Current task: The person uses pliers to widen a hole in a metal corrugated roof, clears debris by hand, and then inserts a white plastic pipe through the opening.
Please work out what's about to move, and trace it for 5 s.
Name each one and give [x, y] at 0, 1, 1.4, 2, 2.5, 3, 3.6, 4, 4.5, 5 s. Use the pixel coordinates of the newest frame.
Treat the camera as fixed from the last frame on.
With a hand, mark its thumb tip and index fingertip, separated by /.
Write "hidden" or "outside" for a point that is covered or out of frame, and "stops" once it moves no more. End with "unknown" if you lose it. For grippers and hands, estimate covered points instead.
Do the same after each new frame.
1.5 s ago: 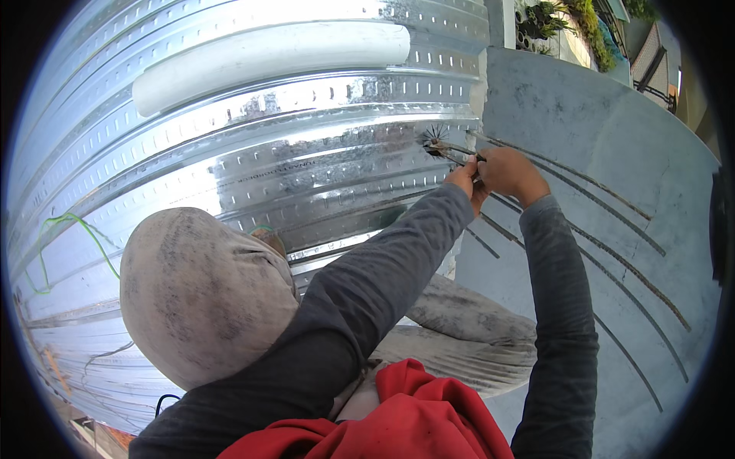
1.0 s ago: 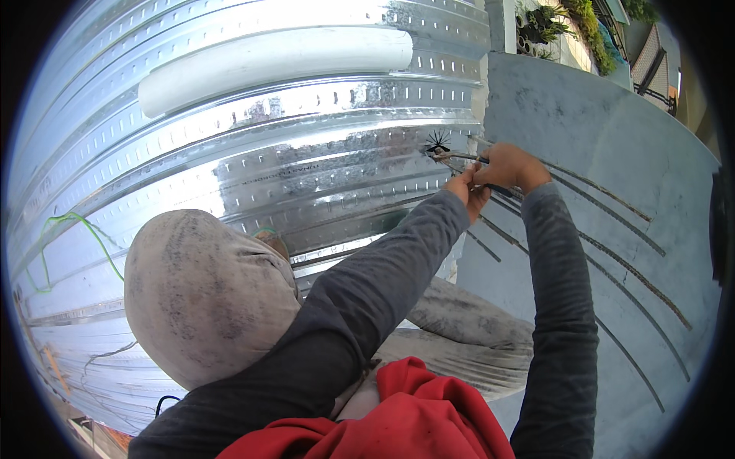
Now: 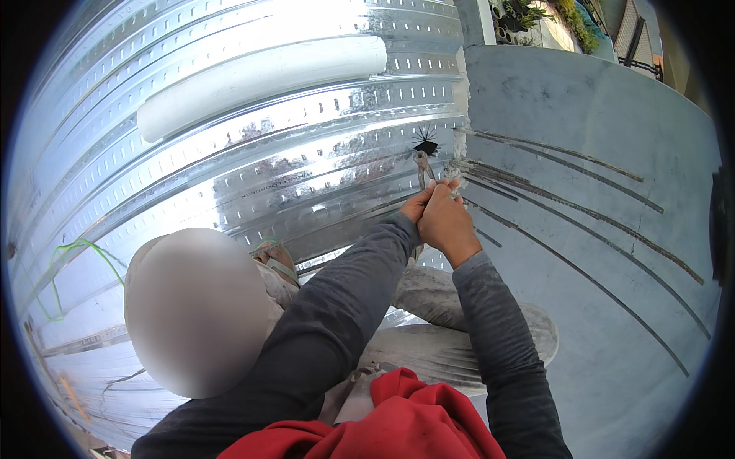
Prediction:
metal pincer pliers with dark blue handles: [427, 179] [359, 56] [355, 100] [358, 104] [467, 160] [445, 165] [443, 165] [446, 162] [444, 184] [453, 144]
left hand: [433, 178]/[450, 178] [375, 66]/[375, 75] [367, 113]/[364, 121] [371, 116]/[369, 124] [467, 155]/[478, 166] [442, 169]/[463, 172] [444, 170]/[462, 176] [450, 167]/[465, 173] [450, 173]/[467, 194] [458, 144]/[477, 146]
right hand: [433, 207]/[447, 187] [429, 138]/[420, 140] [419, 144]/[416, 141] [436, 132]/[433, 141] [486, 173]/[494, 179] [460, 168]/[469, 169] [453, 175]/[459, 179] [461, 175]/[461, 177] [457, 207]/[461, 204] [483, 165]/[484, 151]

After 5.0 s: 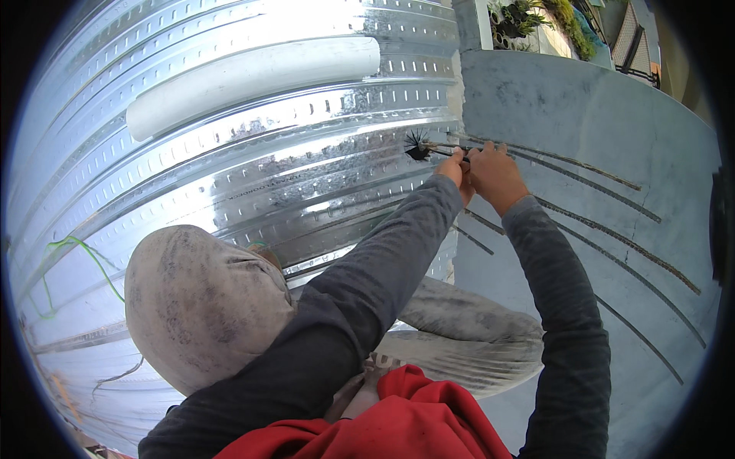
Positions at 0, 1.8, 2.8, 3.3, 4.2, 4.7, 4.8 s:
metal pincer pliers with dark blue handles: [448, 150] [461, 154] [440, 155] stops
left hand: [454, 150]/[473, 152] [476, 150]/[492, 161] [444, 154]/[462, 155] [443, 155]/[457, 162] [457, 155]/[465, 163] [438, 162]/[460, 157] [443, 162]/[466, 159]
right hand: [478, 172]/[479, 158] [488, 175]/[489, 159] [455, 170]/[460, 154] [453, 180]/[455, 178] [468, 175]/[468, 165] [456, 179]/[458, 177] [462, 176]/[463, 173]

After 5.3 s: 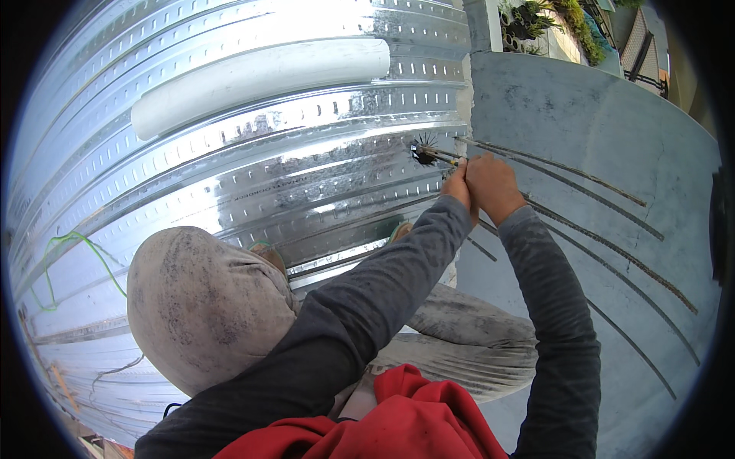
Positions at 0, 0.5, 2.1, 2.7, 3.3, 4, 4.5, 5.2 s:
metal pincer pliers with dark blue handles: [449, 158] [419, 151] [445, 166] [445, 167] [448, 168] [450, 169] [451, 161] [419, 143]
left hand: [461, 159]/[481, 161] [436, 142]/[465, 145] [464, 154]/[469, 171] [469, 161]/[467, 175] [468, 166]/[463, 185] [465, 168]/[472, 178] [462, 159]/[476, 167] [436, 118]/[454, 122]
right hand: [476, 174]/[479, 171] [432, 167]/[438, 168] [470, 198]/[471, 180] [461, 198]/[463, 187] [473, 204]/[473, 191] [475, 185]/[477, 181] [474, 185]/[476, 179] [449, 151]/[449, 148]

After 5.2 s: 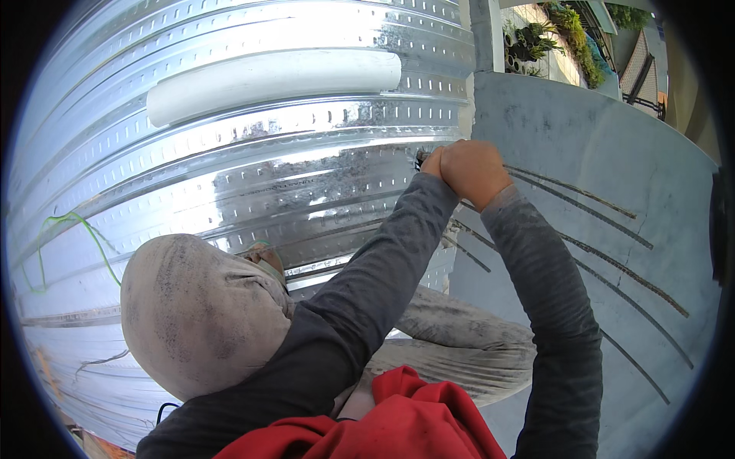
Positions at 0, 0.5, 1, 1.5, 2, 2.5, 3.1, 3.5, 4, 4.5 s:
metal pincer pliers with dark blue handles: [426, 157] [455, 174] [448, 182] [447, 182] [450, 181] [449, 161] [456, 171] [447, 159] [456, 161] [459, 192]
left hand: [443, 135]/[459, 139] [462, 163]/[479, 177] [456, 177]/[471, 193] [458, 177]/[469, 195] [461, 180]/[469, 196] [455, 150]/[482, 152] [458, 168]/[486, 180] [453, 149]/[481, 149] [463, 152]/[489, 160] [448, 199]/[462, 208]
right hand: [454, 166]/[454, 163] [477, 202]/[479, 194] [468, 212]/[470, 204] [466, 208]/[468, 204] [471, 204]/[475, 207] [475, 171]/[478, 169] [477, 195]/[483, 194] [470, 172]/[473, 172] [482, 180]/[484, 177] [483, 198]/[478, 206]

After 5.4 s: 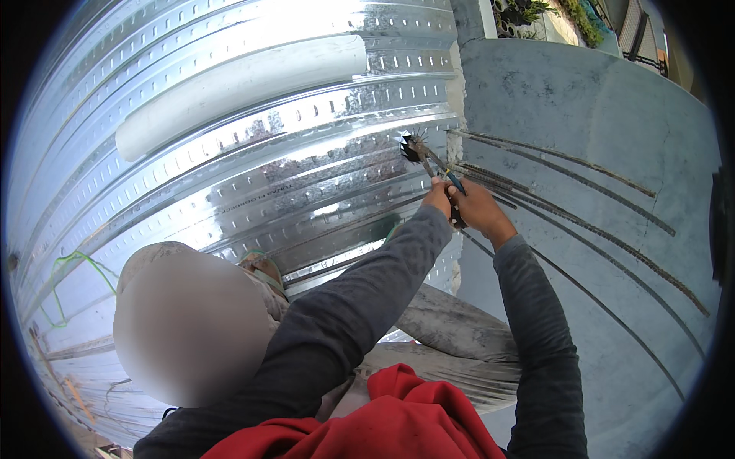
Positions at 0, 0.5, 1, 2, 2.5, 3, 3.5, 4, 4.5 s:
metal pincer pliers with dark blue handles: [439, 171] [441, 122] [454, 159] [430, 171] [434, 166] [458, 147] [464, 131] [445, 178] [432, 172]
left hand: [438, 178]/[457, 183] [476, 101]/[485, 106] [460, 166]/[481, 172] [419, 184]/[438, 198] [434, 171]/[455, 188] [462, 141]/[489, 146] [483, 124]/[509, 127] [437, 188]/[456, 200] [421, 178]/[443, 192]
right hand: [456, 187]/[454, 194] [474, 124]/[476, 123] [482, 175]/[488, 187] [445, 189]/[438, 198] [445, 182]/[442, 202] [480, 145]/[493, 164] [493, 128]/[506, 142] [473, 192]/[461, 206] [451, 189]/[438, 199]

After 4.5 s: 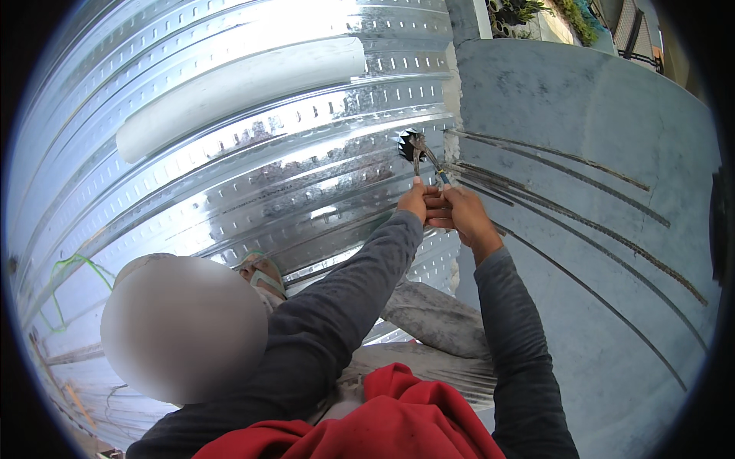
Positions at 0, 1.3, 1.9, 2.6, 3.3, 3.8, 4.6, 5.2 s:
metal pincer pliers with dark blue handles: [427, 170] [455, 121] [472, 165] [416, 170] [422, 170] [413, 166] [415, 163] [408, 161]
left hand: [417, 177]/[439, 190] [465, 106]/[492, 110] [473, 167]/[495, 177] [399, 167]/[406, 186] [407, 168]/[413, 184] [401, 166]/[403, 180] [406, 156]/[427, 177] [407, 153]/[426, 175]
right hand: [447, 187]/[434, 197] [478, 106]/[495, 125] [499, 176]/[486, 196] [435, 183]/[412, 194] [447, 180]/[426, 192] [426, 181]/[401, 190] [432, 178]/[419, 186] [421, 174]/[402, 177]

